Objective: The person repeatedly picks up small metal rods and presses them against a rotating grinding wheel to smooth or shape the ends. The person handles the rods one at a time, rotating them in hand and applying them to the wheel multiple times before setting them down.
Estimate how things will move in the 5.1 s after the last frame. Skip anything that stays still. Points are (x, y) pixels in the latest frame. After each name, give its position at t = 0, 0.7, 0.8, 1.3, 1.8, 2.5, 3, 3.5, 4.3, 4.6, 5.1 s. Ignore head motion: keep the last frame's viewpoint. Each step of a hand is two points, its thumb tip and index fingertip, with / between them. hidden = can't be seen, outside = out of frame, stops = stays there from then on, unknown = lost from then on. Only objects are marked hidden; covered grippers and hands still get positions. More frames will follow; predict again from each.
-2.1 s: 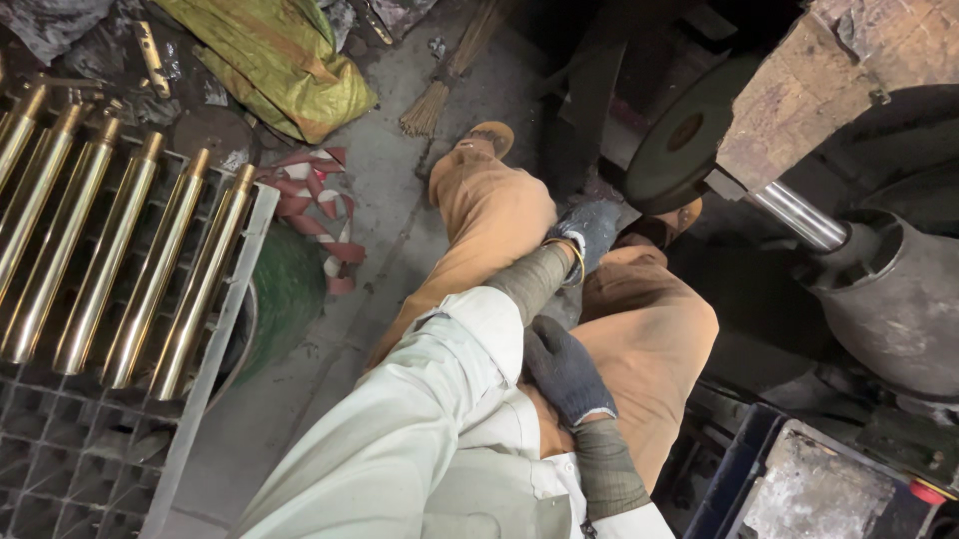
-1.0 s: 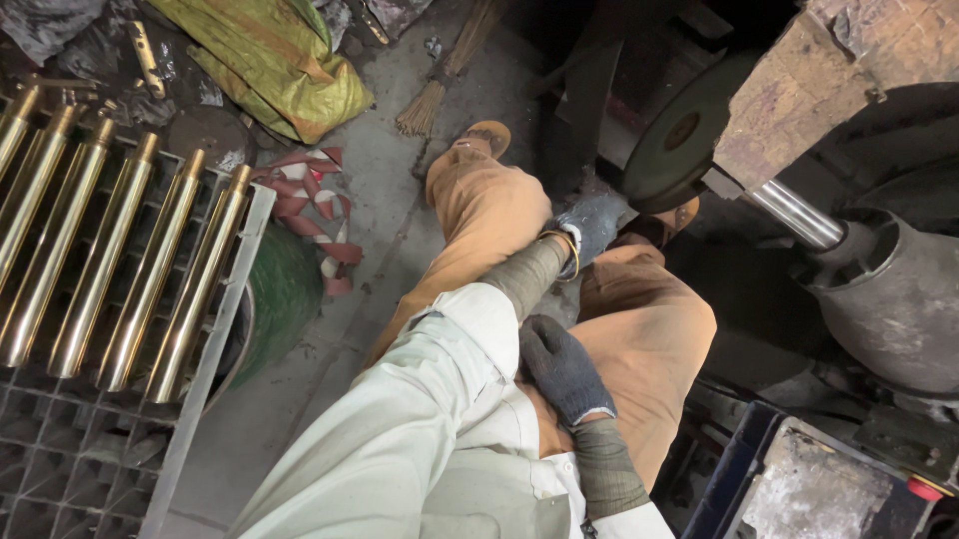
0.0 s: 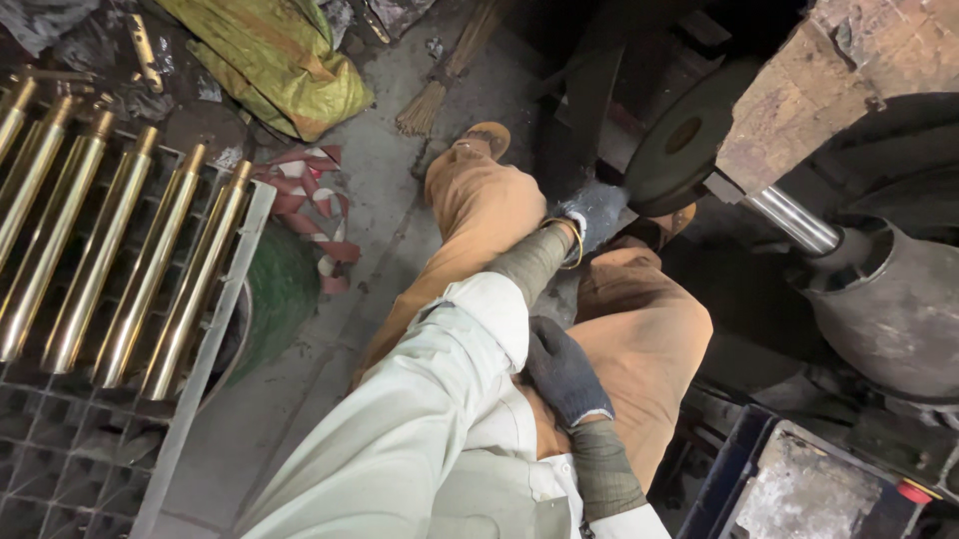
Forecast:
left hand: (615, 208)/(617, 210) (616, 205)/(618, 207) (616, 205)/(618, 206) (618, 206)/(621, 206) (617, 204)/(621, 202) (619, 199)/(622, 197) (613, 204)/(618, 197) (585, 228)/(589, 234) (587, 228)/(593, 232) (589, 232)/(595, 232) (612, 188)/(611, 188)

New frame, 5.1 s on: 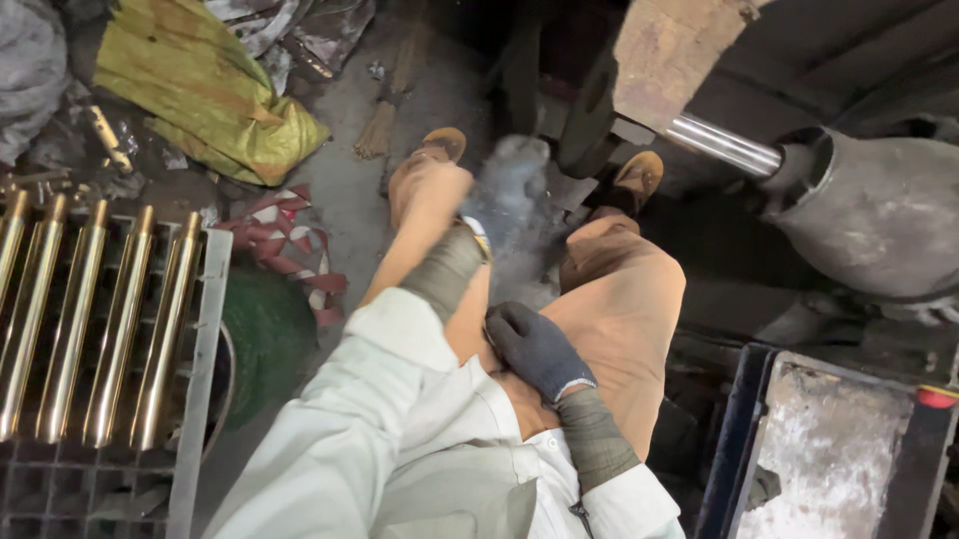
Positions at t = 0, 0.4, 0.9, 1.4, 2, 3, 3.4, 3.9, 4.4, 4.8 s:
small thin metal rod: hidden (533, 171) (547, 172) (548, 170) (546, 174) (547, 168) (548, 166) (554, 167) (556, 167) (561, 169)
left hand: (544, 166)/(546, 166) (518, 174)/(513, 162) (527, 175)/(518, 166) (530, 173)/(523, 165) (520, 173)/(526, 166) (536, 170)/(520, 158) (539, 170)/(523, 157) (546, 171)/(528, 159) stops

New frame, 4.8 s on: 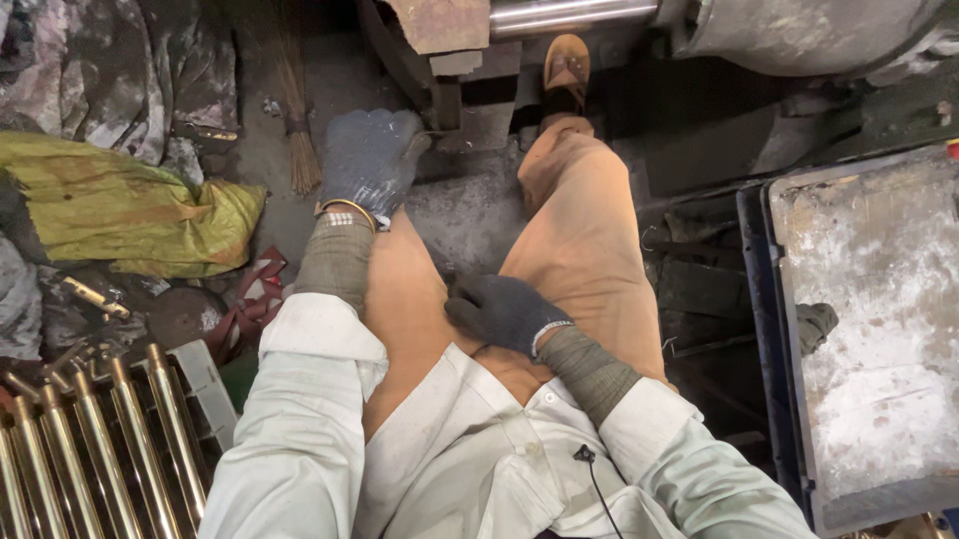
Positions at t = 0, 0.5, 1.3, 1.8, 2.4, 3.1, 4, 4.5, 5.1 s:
small thin metal rod: (437, 133) hidden hidden hidden hidden hidden hidden (486, 191) hidden
left hand: (430, 142)/(406, 138) (442, 139)/(419, 136) (488, 129)/(472, 122) (556, 117)/(543, 109) (617, 180)/(606, 167) (584, 155)/(577, 152) (351, 134)/(348, 131) (477, 186)/(474, 184) (478, 169)/(470, 167)
right hand: (450, 306)/(458, 304) (455, 305)/(464, 302) (482, 283)/(489, 279) (433, 287)/(438, 284) (511, 330)/(507, 313) (484, 183)/(493, 163) (445, 264)/(451, 269) (484, 196)/(494, 178) (480, 223)/(501, 164)

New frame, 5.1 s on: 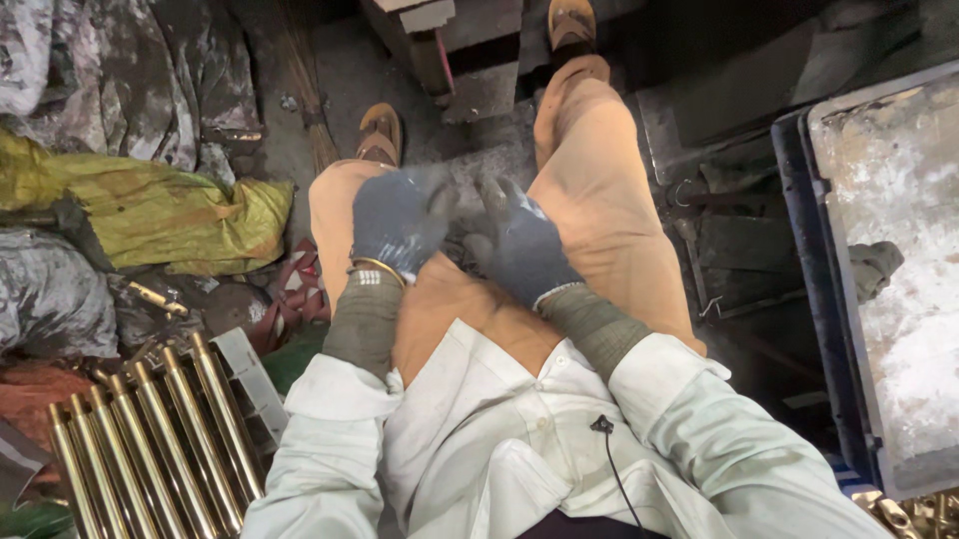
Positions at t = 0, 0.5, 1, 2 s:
small thin metal rod: hidden hidden (465, 204) (490, 223)
left hand: (456, 191)/(449, 189) (455, 183)/(449, 176) (455, 179)/(448, 175) (477, 220)/(475, 212)
right hand: (472, 241)/(485, 176) (466, 240)/(486, 166) (471, 239)/(485, 170) (482, 232)/(477, 198)

